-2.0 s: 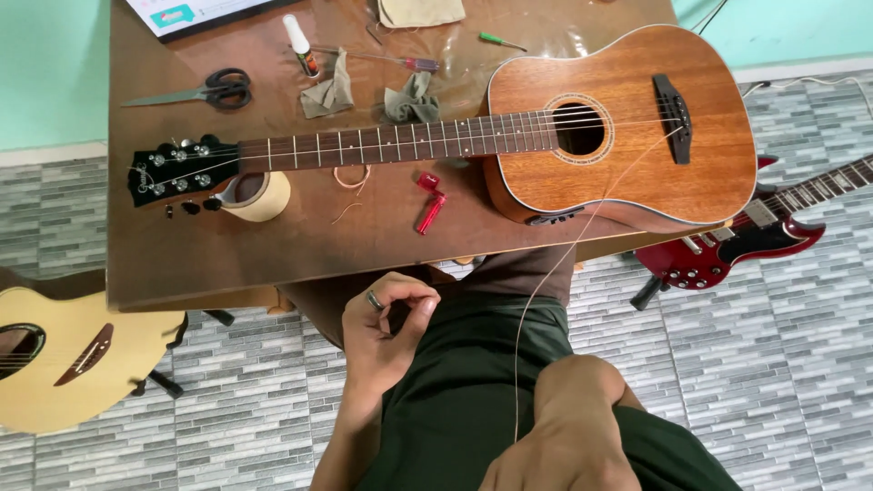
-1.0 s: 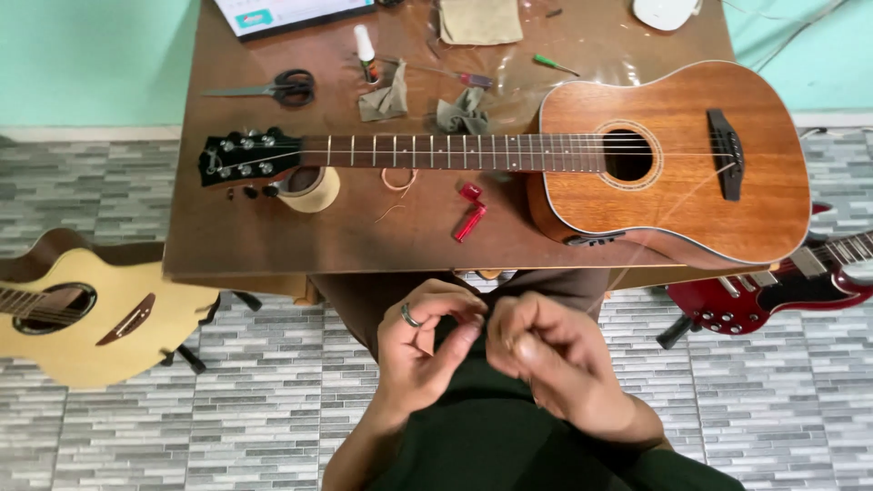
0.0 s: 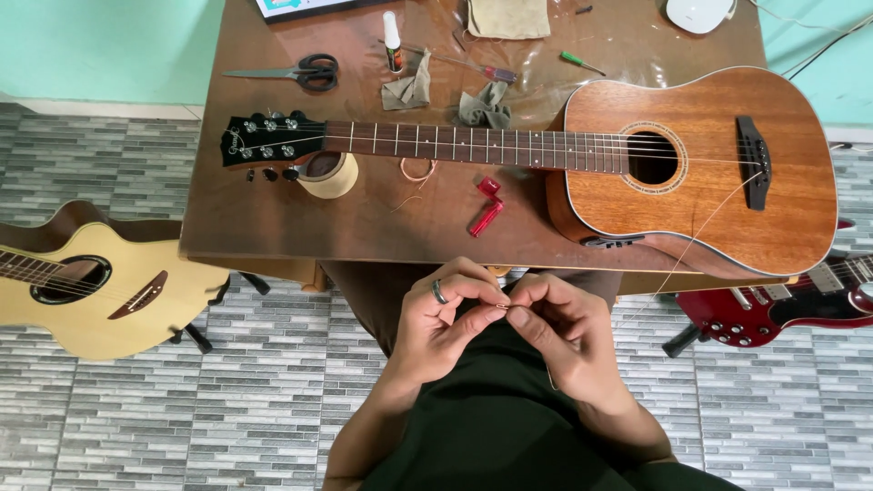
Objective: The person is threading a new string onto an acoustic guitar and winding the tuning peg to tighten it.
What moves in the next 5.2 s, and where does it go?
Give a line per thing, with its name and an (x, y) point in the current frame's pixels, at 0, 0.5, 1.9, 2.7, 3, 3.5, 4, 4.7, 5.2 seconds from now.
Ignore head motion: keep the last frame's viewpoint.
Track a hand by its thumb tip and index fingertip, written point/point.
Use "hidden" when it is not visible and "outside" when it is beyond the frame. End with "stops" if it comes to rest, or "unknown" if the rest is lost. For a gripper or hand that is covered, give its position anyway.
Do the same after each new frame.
long bronze guitar string: (657, 291) (657, 288) (663, 263) (683, 287) (691, 274) (685, 298) (689, 300) (670, 300) (667, 293)
left hand: (504, 306)/(504, 297) (499, 294)/(501, 292) (479, 354)/(482, 351) (441, 367)/(444, 369) (450, 343)/(452, 342) (411, 205)/(404, 196) (451, 244)/(453, 239) (494, 305)/(497, 304) (500, 310)/(499, 288)
right hand: (510, 306)/(507, 314) (525, 289)/(522, 298) (489, 358)/(495, 361) (450, 367)/(453, 367) (458, 343)/(460, 342) (459, 339)/(454, 340) (487, 306)/(482, 307) (503, 299)/(497, 300) (504, 306)/(507, 308)

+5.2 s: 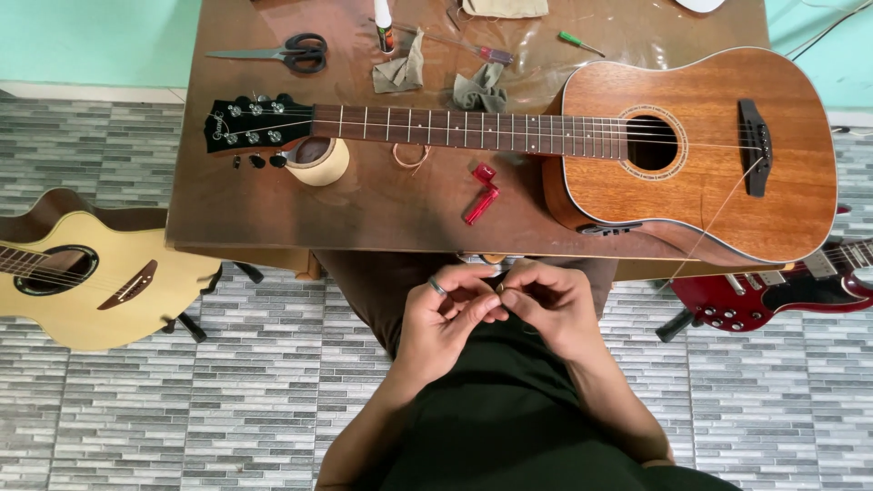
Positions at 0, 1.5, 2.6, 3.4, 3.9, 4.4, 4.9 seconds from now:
long bronze guitar string: (668, 281) (721, 288) (735, 289) (731, 296) (710, 278) (697, 279) (692, 284)
left hand: (496, 299)/(495, 276) (466, 324)/(467, 310) (466, 310)/(466, 299) (464, 301)/(460, 302) (463, 295)/(470, 279) (474, 321)/(469, 317) (465, 332)/(465, 331)
right hand: (501, 295)/(503, 296) (475, 316)/(472, 316) (473, 302)/(474, 304) (468, 303)/(467, 308) (475, 286)/(477, 293) (483, 321)/(488, 320) (474, 331)/(477, 334)

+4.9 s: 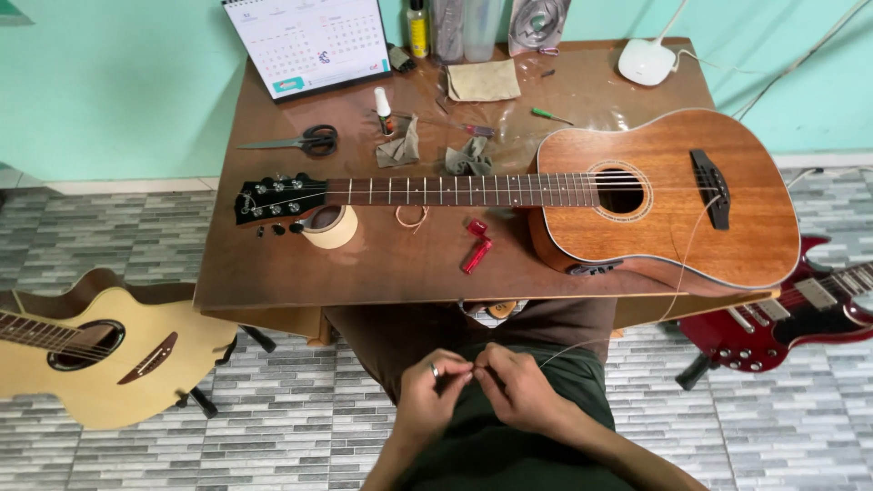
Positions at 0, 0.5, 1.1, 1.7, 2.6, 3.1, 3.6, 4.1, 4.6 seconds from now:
long bronze guitar string: (668, 311) (579, 330) (652, 320) (545, 442) (586, 318) (602, 318) (464, 204) (462, 213) (467, 212)
left hand: (469, 374)/(469, 373) (474, 436)/(476, 436) (458, 381)/(454, 386) (457, 383)/(461, 377) (473, 360)/(478, 361) (382, 350)/(379, 365) (250, 213)/(252, 213) (265, 219)/(264, 212) (268, 219)/(268, 212)
right hand: (477, 371)/(480, 375) (486, 424)/(486, 430) (469, 385)/(470, 382) (470, 375)/(492, 379) (487, 363)/(481, 372) (420, 361)/(416, 370) (268, 207)/(264, 208) (296, 201)/(297, 202) (290, 197)/(300, 200)

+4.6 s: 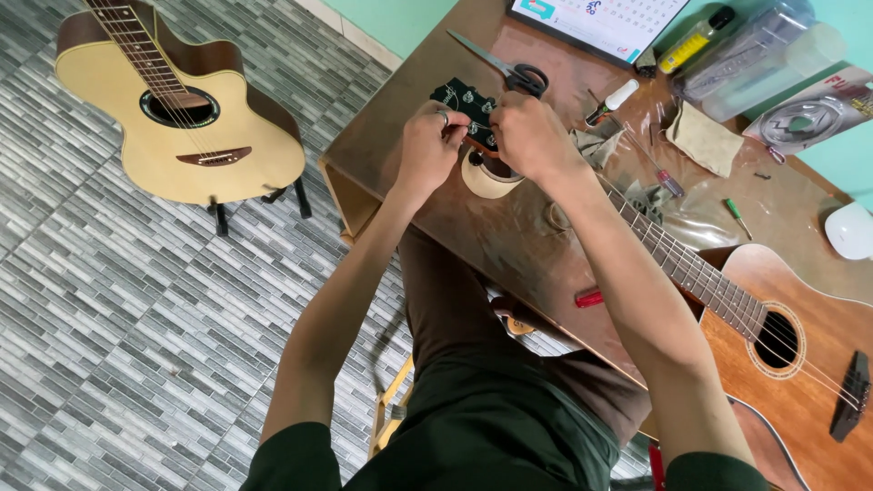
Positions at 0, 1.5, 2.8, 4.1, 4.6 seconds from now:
left hand: (463, 128)/(469, 121) (466, 128)/(472, 124) (465, 125)/(458, 123) stops
right hand: (499, 123)/(502, 132) (514, 122)/(505, 126) (501, 136)/(493, 132) (571, 165)/(570, 157) (485, 125)/(479, 121)

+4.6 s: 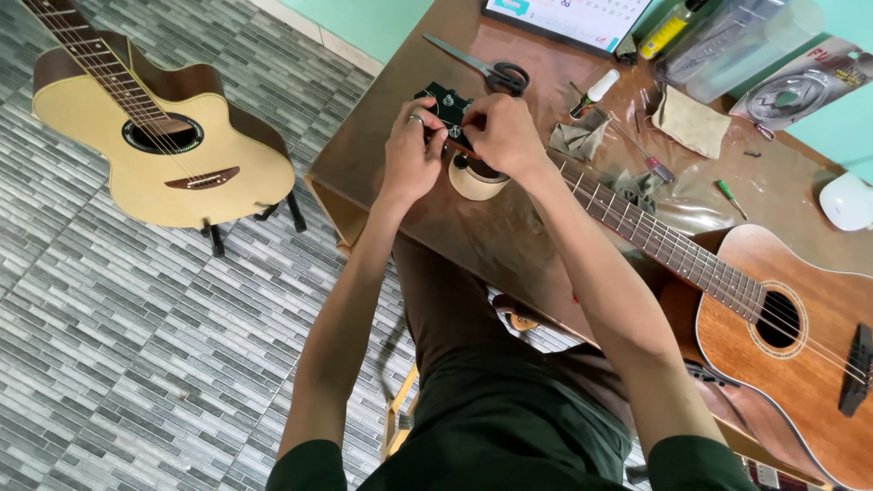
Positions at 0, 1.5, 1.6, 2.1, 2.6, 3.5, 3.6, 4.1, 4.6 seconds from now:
long bronze guitar string: (648, 243) (659, 252) (657, 250) (663, 250) (675, 258) (689, 263) stops
left hand: (443, 130)/(435, 131) (452, 129)/(444, 130) (450, 129)/(444, 132) (446, 132)/(444, 134) (450, 159)/(446, 140) (446, 147)/(456, 159) (444, 145)/(453, 157) (451, 153)/(439, 149) (452, 151)/(449, 150)
right hand: (468, 128)/(462, 125) (533, 159)/(524, 156) (534, 161)/(524, 158) (541, 181)/(532, 161) (552, 185)/(540, 167) (552, 184)/(550, 177) stops

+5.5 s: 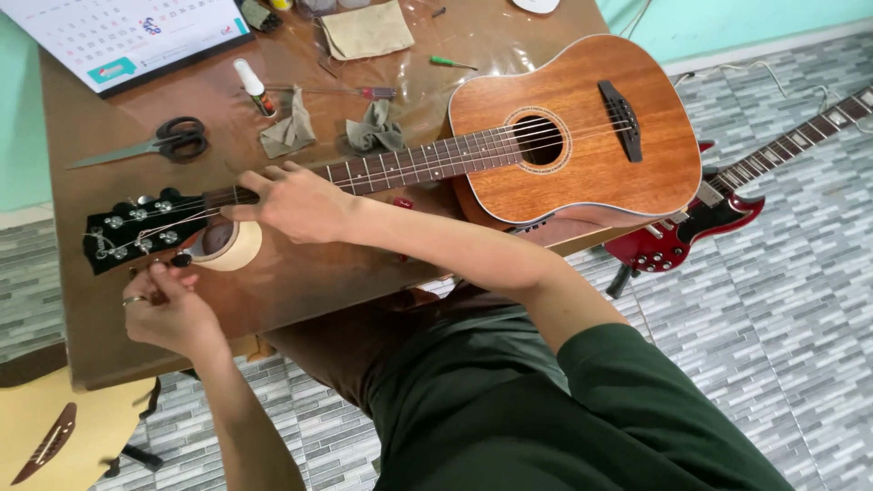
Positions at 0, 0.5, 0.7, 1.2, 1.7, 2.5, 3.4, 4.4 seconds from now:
black tuning peg: (160, 267) (148, 275) (152, 274) (145, 273) (143, 275) (151, 274) (137, 278) (137, 280)
left hand: (153, 269)/(158, 269) (157, 270)/(136, 272) (164, 267)/(146, 264) (160, 270)/(149, 272) (161, 269)/(150, 275) (153, 272)/(165, 271) (142, 269)/(148, 278) (156, 267)/(125, 247)
right hand: (280, 209)/(226, 213) (252, 227)/(234, 224) (258, 224)/(244, 218) (257, 223)/(244, 216) (256, 223)/(245, 217) (256, 225)/(241, 221) (256, 224)/(241, 220) (223, 250)/(187, 219)

